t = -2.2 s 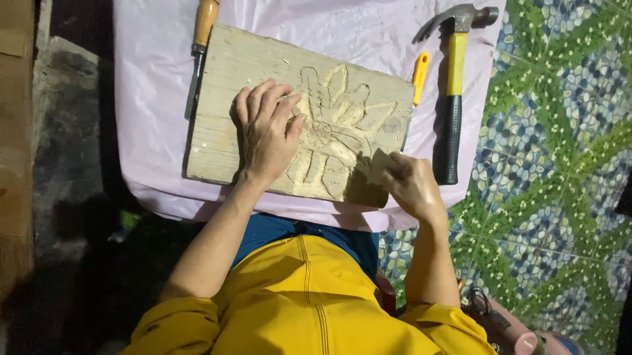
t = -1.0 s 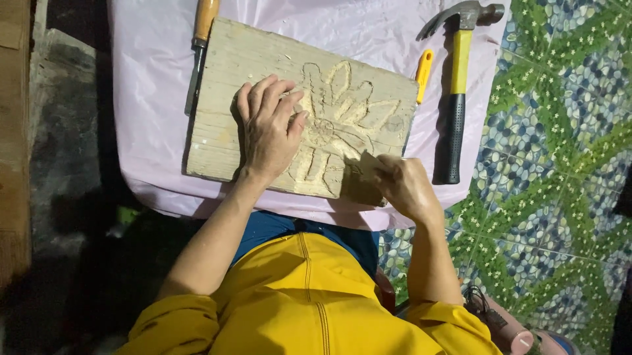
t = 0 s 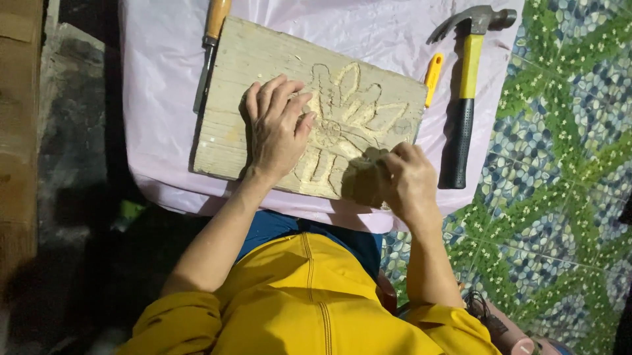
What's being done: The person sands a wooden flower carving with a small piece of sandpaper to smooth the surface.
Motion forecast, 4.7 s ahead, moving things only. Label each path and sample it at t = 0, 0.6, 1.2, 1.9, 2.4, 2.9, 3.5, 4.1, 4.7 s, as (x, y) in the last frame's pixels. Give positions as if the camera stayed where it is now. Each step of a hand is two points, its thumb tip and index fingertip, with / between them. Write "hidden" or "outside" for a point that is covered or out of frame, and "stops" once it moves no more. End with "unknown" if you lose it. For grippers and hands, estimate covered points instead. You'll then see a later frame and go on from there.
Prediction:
small folded piece of sandpaper: (380, 166) (375, 136) (390, 136) (409, 115) (362, 134) (381, 133) (364, 169) (356, 191) (353, 185)
right hand: (380, 164)/(381, 164) (381, 140)/(380, 135) (393, 134)/(390, 132) (416, 112)/(414, 113) (370, 140)/(364, 130) (389, 139)/(385, 134) (367, 168)/(367, 165) (358, 187)/(355, 193) (351, 181)/(351, 178)

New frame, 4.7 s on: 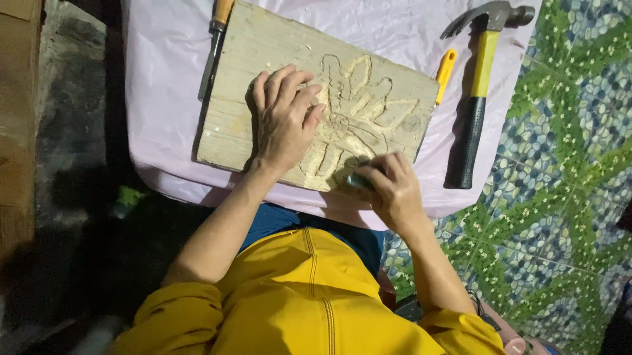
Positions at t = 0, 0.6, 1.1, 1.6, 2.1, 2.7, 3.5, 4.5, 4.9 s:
small folded piece of sandpaper: (359, 180) (340, 185) (344, 172) (317, 165) (323, 177) (333, 172) (334, 178) (346, 173) (344, 174)
right hand: (359, 177)/(358, 173) (343, 184)/(336, 184) (340, 166)/(342, 167) (315, 163)/(315, 164) (320, 178)/(317, 180) (332, 166)/(334, 171) (333, 175)/(334, 178) (349, 171)/(350, 168) (340, 174)/(340, 170)

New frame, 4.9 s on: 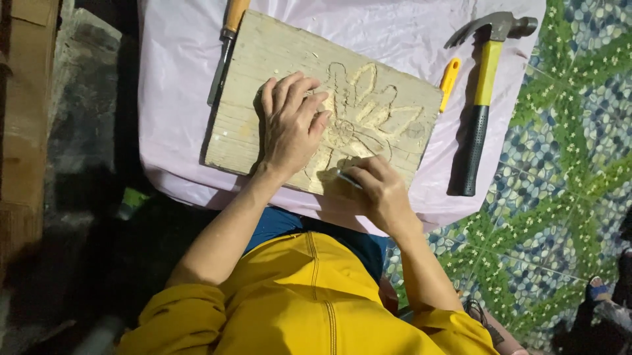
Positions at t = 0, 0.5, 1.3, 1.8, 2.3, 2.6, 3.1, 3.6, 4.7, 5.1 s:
small folded piece of sandpaper: (349, 178) (348, 173) (330, 199) (346, 184) (383, 196) (368, 197) (357, 219) (371, 198) (354, 127) (374, 110)
right hand: (344, 179)/(345, 174) (354, 173)/(347, 169) (330, 195)/(329, 204) (344, 180)/(342, 184) (383, 193)/(379, 191) (372, 192)/(365, 192) (361, 214)/(353, 220) (371, 196)/(366, 194) (358, 141)/(357, 124) (373, 115)/(371, 113)

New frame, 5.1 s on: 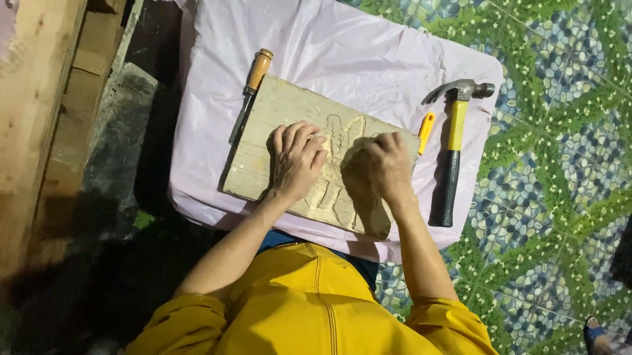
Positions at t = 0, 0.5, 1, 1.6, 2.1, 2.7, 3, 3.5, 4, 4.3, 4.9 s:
small folded piece of sandpaper: (367, 150) (366, 120) (354, 132) (378, 124) (364, 128) (368, 123) (343, 135) (329, 144) (339, 156) (383, 190) (347, 202)
left hand: (327, 148)/(326, 139) (327, 148)/(325, 138) (326, 146)/(325, 138) (326, 146)/(325, 137) (326, 146)/(324, 137) (325, 145)/(323, 136) (320, 141)/(318, 128) (315, 140)/(316, 126) (310, 138)/(312, 123) (316, 140)/(313, 127) (359, 213)/(358, 203)
right hand: (367, 154)/(366, 152) (367, 117)/(365, 120) (355, 135)/(351, 131) (385, 124)/(379, 120) (363, 139)/(362, 134) (369, 123)/(364, 125) (354, 133)/(343, 132) (336, 145)/(325, 142) (341, 162)/(337, 160) (369, 190)/(369, 183) (356, 200)/(351, 193)

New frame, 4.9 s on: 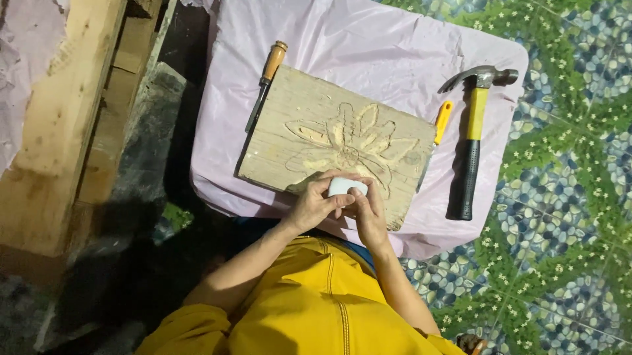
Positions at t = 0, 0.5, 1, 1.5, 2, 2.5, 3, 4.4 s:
small folded piece of sandpaper: (347, 187) (312, 157) (337, 170) (331, 168) (319, 159) (306, 149) (348, 187) (329, 187)
left hand: (356, 197)/(356, 188) (317, 158)/(317, 155) (330, 167)/(333, 166) (327, 164)/(328, 166) (317, 163)/(317, 168) (297, 148)/(295, 149) (351, 191)/(345, 185) (307, 131)/(295, 120)
right hand: (356, 187)/(353, 181) (383, 185)/(381, 187) (383, 183)/(380, 183) (384, 184)/(381, 183) (384, 183)/(381, 183) (382, 183)/(379, 183) (353, 196)/(351, 182) (326, 197)/(324, 195)

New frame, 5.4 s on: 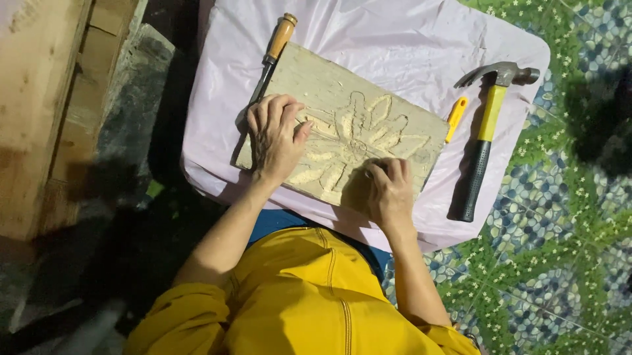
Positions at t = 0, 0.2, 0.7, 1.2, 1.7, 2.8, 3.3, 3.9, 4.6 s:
small folded piece of sandpaper: (369, 172) (373, 168) (379, 151) (415, 144) (429, 143) (409, 127) (394, 111) (393, 94) (390, 92)
right hand: (371, 174)/(366, 169) (373, 176)/(369, 171) (382, 152)/(378, 152) (422, 150)/(414, 142) (439, 149)/(426, 142) (417, 131)/(403, 124) (387, 118)/(383, 122) (392, 103)/(387, 102) (389, 100)/(382, 101)

